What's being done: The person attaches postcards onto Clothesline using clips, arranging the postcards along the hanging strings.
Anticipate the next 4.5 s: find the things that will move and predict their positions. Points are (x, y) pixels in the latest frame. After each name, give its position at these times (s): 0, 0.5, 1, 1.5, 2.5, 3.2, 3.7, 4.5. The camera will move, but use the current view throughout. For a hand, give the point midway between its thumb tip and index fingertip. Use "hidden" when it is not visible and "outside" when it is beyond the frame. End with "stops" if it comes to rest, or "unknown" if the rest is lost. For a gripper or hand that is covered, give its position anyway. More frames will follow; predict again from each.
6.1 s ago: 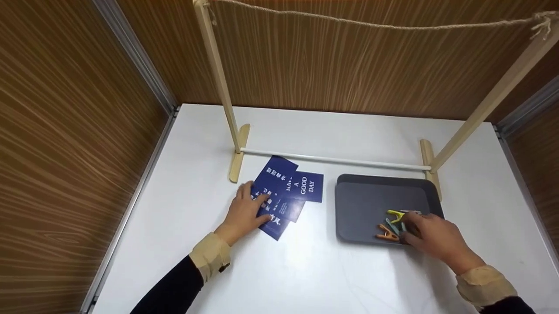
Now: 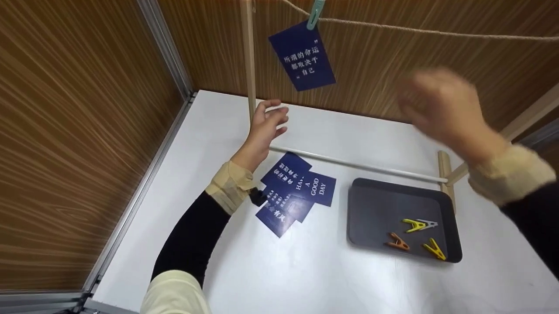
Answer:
blue postcard with two lines of Chinese text: (286, 173) (286, 173) (289, 175) (290, 179) (320, 134) (337, 144) (329, 103) (349, 77)
orange clip: (398, 242) (398, 242) (400, 244) (402, 245) hidden (415, 218) (415, 213) (414, 10)
left hand: (288, 105) (293, 155) (285, 175) (284, 180) (311, 131) (310, 128) (315, 122) (347, 98)
right hand: (405, 94) (395, 219) (390, 234) (402, 237) (404, 215) (406, 216) (405, 209) (412, 0)

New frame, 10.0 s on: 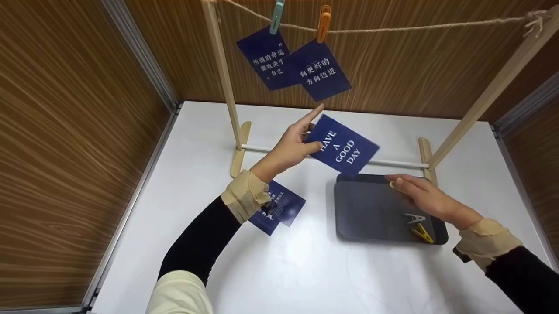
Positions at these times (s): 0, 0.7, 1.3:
blue HAVE A GOOD DAY postcard: (341, 146) (346, 98) (354, 85)
lemon-yellow clip: (393, 184) (410, 51) (383, 16)
left hand: (327, 124) (338, 82) (340, 68)
right hand: (395, 179) (413, 49) outside

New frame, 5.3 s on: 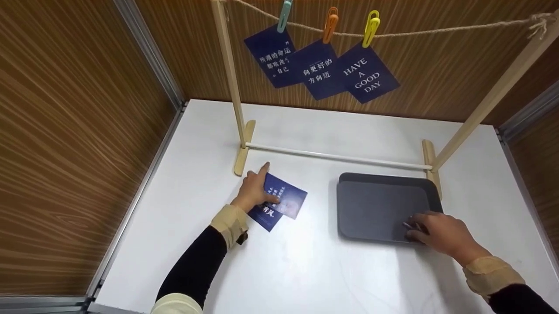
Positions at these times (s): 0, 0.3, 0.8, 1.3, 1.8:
blue postcard with small Chinese text: (283, 196) (288, 179) (321, 158) (376, 124) (405, 95)
gray clip: (411, 226) (413, 219) (417, 206) (458, 98) (454, 18)
left hand: (279, 179) (275, 161) (305, 145) (355, 114) (386, 79)
right hand: (413, 228) (414, 225) (418, 202) (457, 94) (459, 3)

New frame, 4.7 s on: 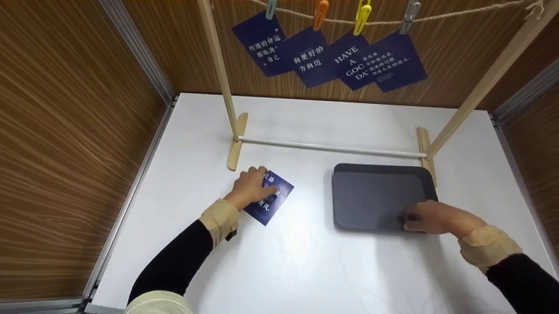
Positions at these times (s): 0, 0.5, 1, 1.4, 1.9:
blue postcard with bold Chinese calligraphy: (268, 197) (272, 196) (266, 195) (291, 187) (377, 131)
golden-yellow clip: (420, 222) (412, 221) (409, 219) (412, 215) (442, 121)
left hand: (277, 177) (283, 182) (277, 175) (291, 165) (356, 118)
right hand: (408, 223) (409, 225) (410, 223) (410, 213) (442, 121)

